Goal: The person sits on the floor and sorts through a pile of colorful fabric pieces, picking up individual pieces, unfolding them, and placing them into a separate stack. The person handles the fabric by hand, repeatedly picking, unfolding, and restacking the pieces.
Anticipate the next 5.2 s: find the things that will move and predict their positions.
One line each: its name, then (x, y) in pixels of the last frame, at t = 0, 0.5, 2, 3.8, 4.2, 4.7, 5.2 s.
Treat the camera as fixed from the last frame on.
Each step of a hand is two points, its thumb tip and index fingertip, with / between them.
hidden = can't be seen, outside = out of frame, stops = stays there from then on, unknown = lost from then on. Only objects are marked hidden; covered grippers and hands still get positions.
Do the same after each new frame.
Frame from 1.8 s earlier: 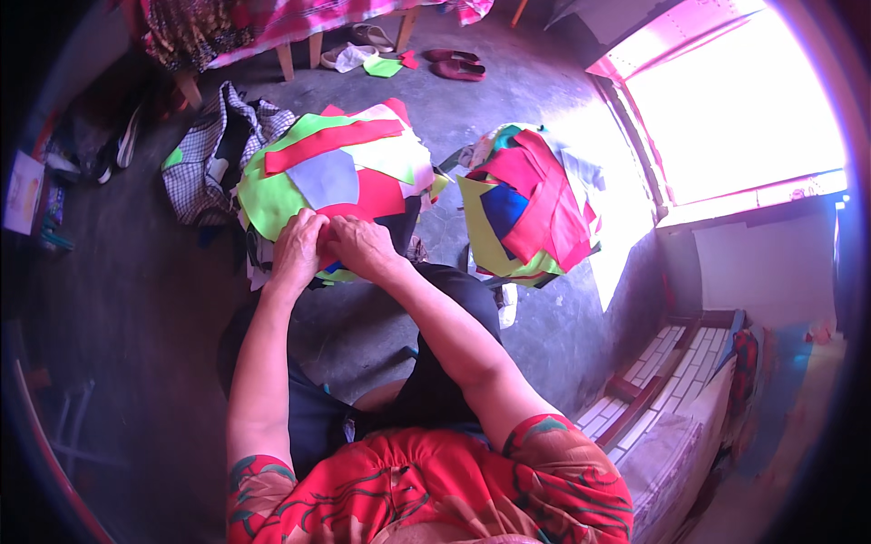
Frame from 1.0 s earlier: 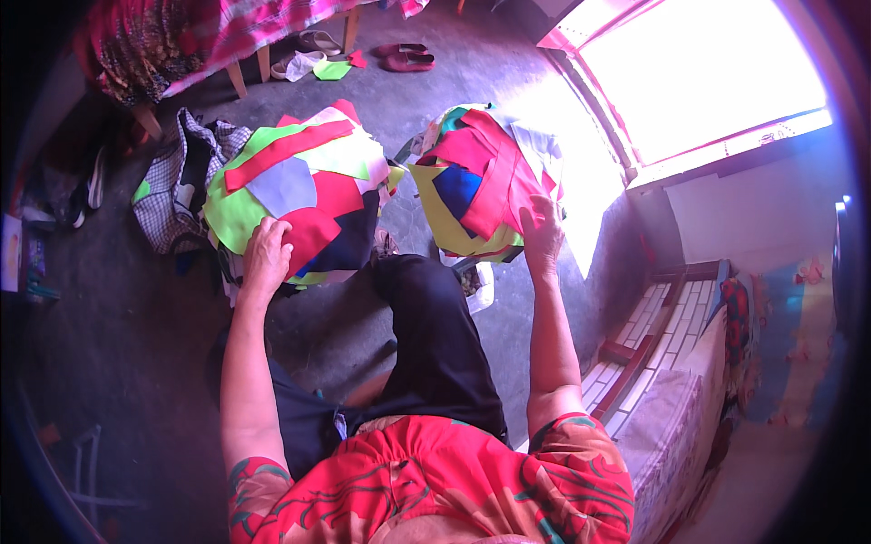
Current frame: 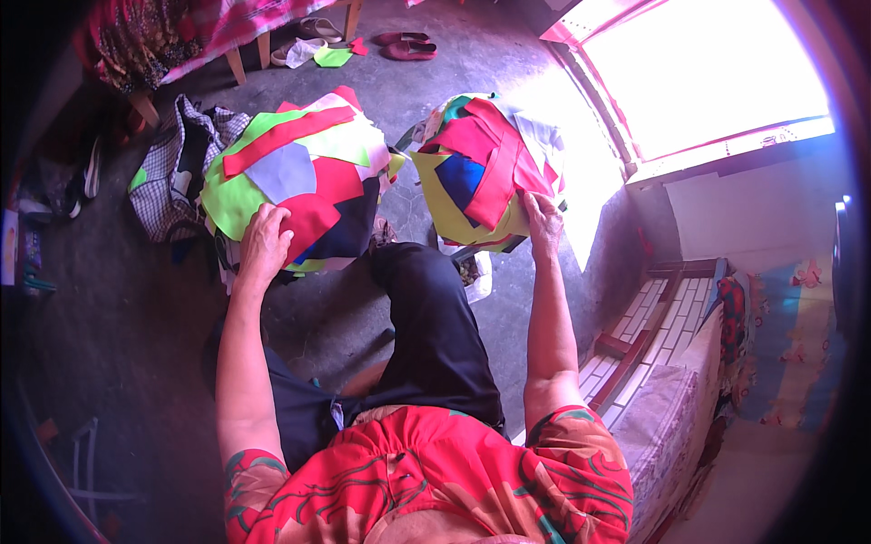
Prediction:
short red fabric strip: (495, 184) (495, 184) (521, 189) (235, 200) (228, 195) (261, 170) (215, 205)
rounded red fabric piece: (532, 184) (531, 184) (534, 199) (271, 204) (278, 217) (273, 224) (270, 224)
right hand: (528, 194)/(525, 194) (533, 194)/(529, 193) (543, 199)/(538, 196) (340, 165)/(339, 168) (345, 136)/(348, 137) (372, 118)/(374, 119) (364, 117)/(374, 104)

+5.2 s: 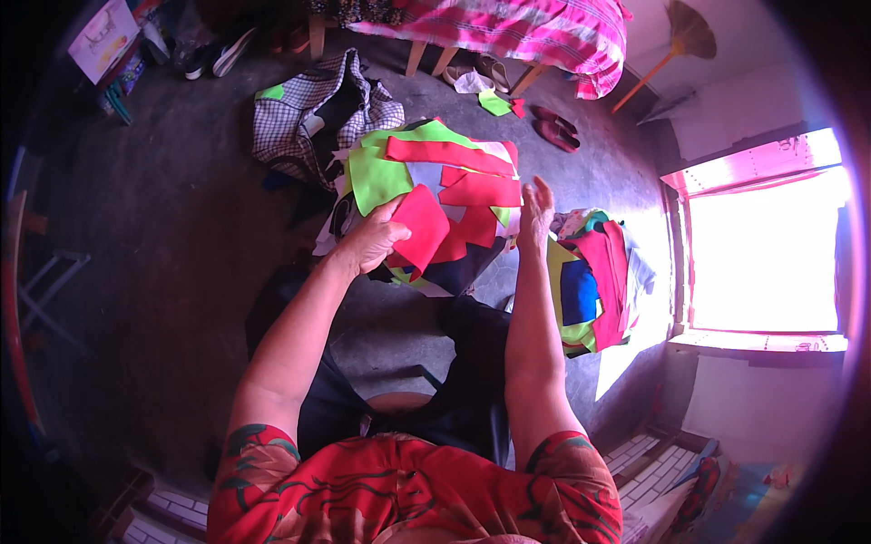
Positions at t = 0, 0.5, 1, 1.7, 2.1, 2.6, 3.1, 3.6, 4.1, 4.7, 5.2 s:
rounded red fabric piece: (421, 226) (432, 222) (493, 218) (507, 188) (495, 220) (493, 220) (493, 210) (493, 211) (488, 209) (484, 209) (483, 219)
left hand: (408, 233)/(425, 198) (422, 226)/(432, 198) (414, 209)/(416, 202) (413, 211)/(416, 205) (412, 209)/(416, 203) stops
right hand: (528, 184)/(537, 177) (437, 228)/(435, 216) (509, 211)/(511, 208) (534, 200)/(529, 194) (521, 221)/(514, 216) (521, 226)/(545, 225) (465, 225)/(481, 221) (465, 223)/(478, 223) (460, 212)/(469, 219) (460, 223)/(476, 216) (562, 280)/(574, 271)

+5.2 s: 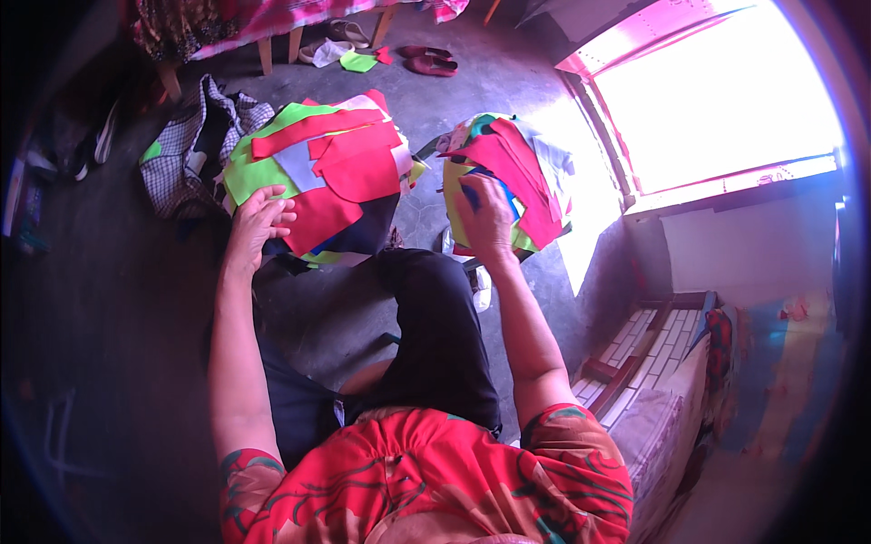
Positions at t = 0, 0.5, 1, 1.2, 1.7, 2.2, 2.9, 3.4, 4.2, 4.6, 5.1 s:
large pale grey fabric piece: (555, 159) (555, 159) (554, 163) (551, 160) (561, 150) (549, 156) (542, 144) (561, 150) (546, 145) (540, 133) (536, 134)
bunch of red and white fabric scraps: hidden hidden hidden hidden (568, 175) (565, 169) (553, 174) (585, 170) (536, 186) (539, 174) (537, 162)
left hand: (282, 199)/(285, 191) (288, 202)/(290, 193) (293, 204)/(294, 197) (296, 205)/(295, 197) (301, 206)/(299, 198) (297, 206)/(296, 198) (297, 208)/(297, 200) (302, 207)/(300, 199) stops
right hand: (461, 195)/(468, 181) (556, 187)/(580, 188) (551, 188)/(572, 180) (550, 178)/(561, 173) (586, 162)/(589, 163) (579, 158)/(579, 158) (566, 164)/(565, 163) (596, 170)/(596, 161) (534, 175)/(550, 164) (546, 159)/(555, 151) (543, 159)/(541, 139)

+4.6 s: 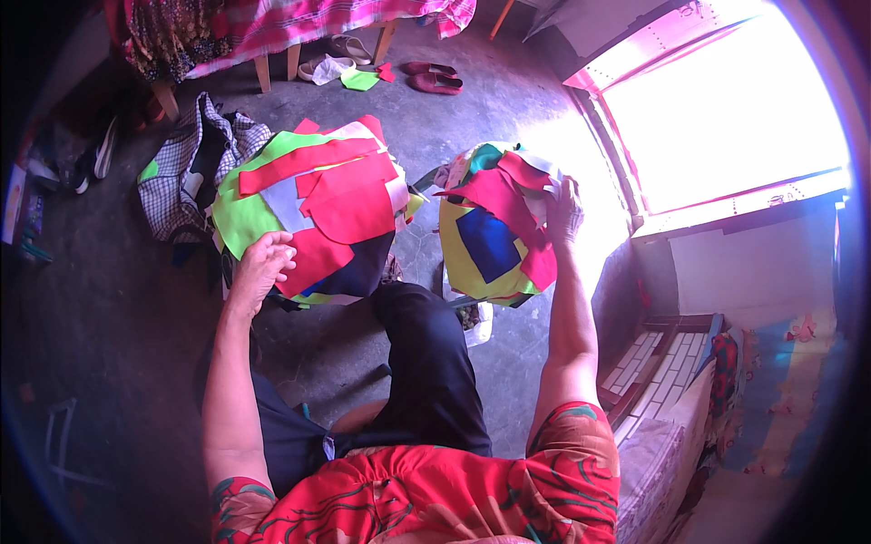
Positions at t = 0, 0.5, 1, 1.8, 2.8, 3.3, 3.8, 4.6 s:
large pale grey fabric piece: (544, 165) (540, 165) (586, 136) (286, 243) (253, 226) (211, 212) (238, 213) (260, 227)
long tapered red fabric strip: hidden (521, 172) (602, 177) (352, 259) (342, 243) (352, 238) stops
bunch of red and white fabric scraps: (543, 207) (541, 194) (619, 189) (366, 291) (349, 286) (358, 283) stops
left hand: (293, 249)/(292, 240) (293, 252)/(293, 242) (292, 251)/(293, 242) (276, 250)/(292, 216) (220, 220)/(243, 201) (202, 223)/(197, 200) (229, 221)/(219, 187) (244, 234)/(237, 212)
right hand: (550, 191)/(561, 182) (548, 190)/(546, 169) (617, 159)/(615, 150) (346, 230)/(327, 230) (352, 218)/(335, 204) (365, 214)/(343, 206) (374, 223)/(348, 203) (366, 211)/(344, 203)

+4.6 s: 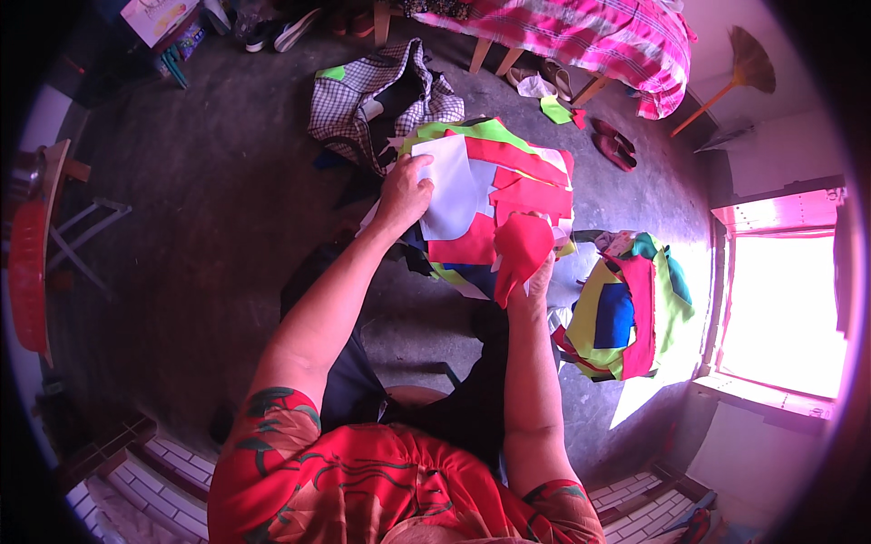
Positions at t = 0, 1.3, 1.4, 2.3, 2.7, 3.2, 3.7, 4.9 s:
large pale grey fabric piece: (448, 186) (425, 172) stops
long tapered red fabric strip: (523, 245) (473, 220) (468, 215) (455, 195) (463, 203) (479, 204) (438, 93) (505, 165)
white fabric piece: hidden (475, 249) (475, 251) (470, 249) (467, 249) (495, 236) (478, 107) (534, 201)
bunch of red and white fabric scraps: (506, 286) (486, 282) (488, 286) (482, 282) (477, 284) (499, 273) (503, 146) (552, 223)
left hand: (425, 183)/(427, 160) (468, 216)/(477, 211) (462, 203)/(472, 204) (442, 172)/(452, 168) (453, 189)/(461, 186) (431, 195)/(440, 184) (429, 229)/(429, 217) (432, 231)/(429, 219)
right hand: (548, 233)/(528, 214) (479, 226)/(485, 217) (478, 227)/(481, 218) (478, 220)/(478, 211) (478, 219)/(471, 214) (514, 207)/(503, 212) (482, 78)/(479, 88) (542, 181)/(544, 186)

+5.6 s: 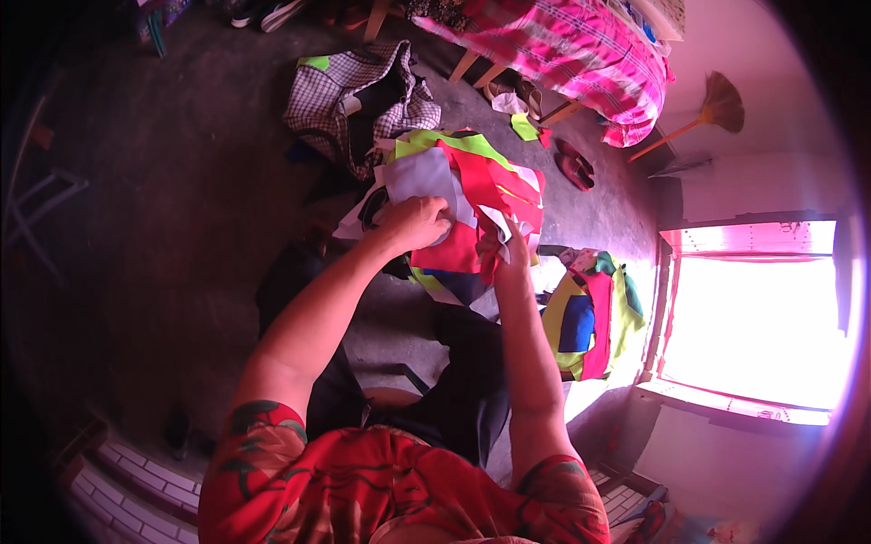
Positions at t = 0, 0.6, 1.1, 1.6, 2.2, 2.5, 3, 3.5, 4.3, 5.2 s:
white fabric piece: (497, 223) (520, 241) (525, 239) (521, 238) (512, 233) (502, 233) (484, 226) (466, 227) (454, 193) (462, 179)
bunch of red and white fabric scraps: (490, 252) (498, 273) (502, 267) (497, 266) (491, 263) (485, 264) (473, 265) (469, 265) (473, 255) (461, 249)
left hand: (442, 224)/(439, 214) (470, 222)/(465, 204) (477, 232)/(457, 223) (470, 218)/(463, 225) (450, 216)/(442, 222) (448, 225)/(439, 225) (462, 199)/(457, 200) (476, 224)/(470, 212) (438, 158)/(445, 152) (456, 174)/(457, 158)
right hand: (507, 212)/(490, 219) (533, 235)/(516, 233) (539, 233)/(525, 231) (534, 231)/(520, 229) (531, 225)/(515, 221) (519, 223)/(504, 220) (514, 215)/(491, 208) (492, 213)/(474, 208) (480, 215)/(475, 210) (468, 225)/(463, 200)

